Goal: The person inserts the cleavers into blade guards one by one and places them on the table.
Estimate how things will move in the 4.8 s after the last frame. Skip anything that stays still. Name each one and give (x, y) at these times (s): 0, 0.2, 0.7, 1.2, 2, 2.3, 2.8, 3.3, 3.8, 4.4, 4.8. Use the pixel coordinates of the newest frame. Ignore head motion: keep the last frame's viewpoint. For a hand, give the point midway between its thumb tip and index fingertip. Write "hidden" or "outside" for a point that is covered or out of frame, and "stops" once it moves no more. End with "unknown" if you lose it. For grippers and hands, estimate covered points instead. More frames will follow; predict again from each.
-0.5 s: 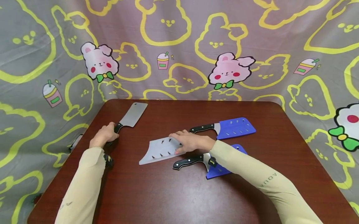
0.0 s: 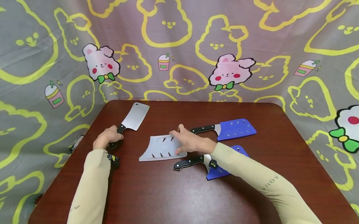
steel cleaver with black handle: (133, 119) (135, 120) (142, 116) (147, 106) (155, 104) (157, 107) (160, 110) (163, 112) (165, 117) (172, 140) (175, 134)
translucent white blade guard: (165, 147) (165, 148) (169, 144) (187, 132) (226, 111) (226, 111) (225, 112) (226, 112) (228, 114) (229, 126) (223, 122)
left hand: (118, 136) (119, 134) (128, 128) (131, 119) (130, 118) (130, 121) (133, 123) (136, 124) (138, 130) (146, 142) (148, 138)
right hand: (172, 145) (171, 143) (176, 136) (195, 115) (243, 93) (246, 92) (244, 94) (246, 93) (247, 92) (242, 100) (239, 99)

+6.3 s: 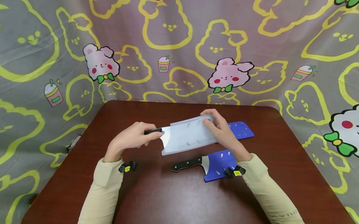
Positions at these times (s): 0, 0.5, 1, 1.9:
steel cleaver with black handle: (181, 136) (167, 142) (163, 144) (160, 149)
translucent white blade guard: (192, 134) (177, 141) (172, 143) (168, 148)
left hand: (156, 139) (144, 143) (142, 145) (140, 143)
right hand: (202, 118) (186, 130) (180, 134) (185, 132)

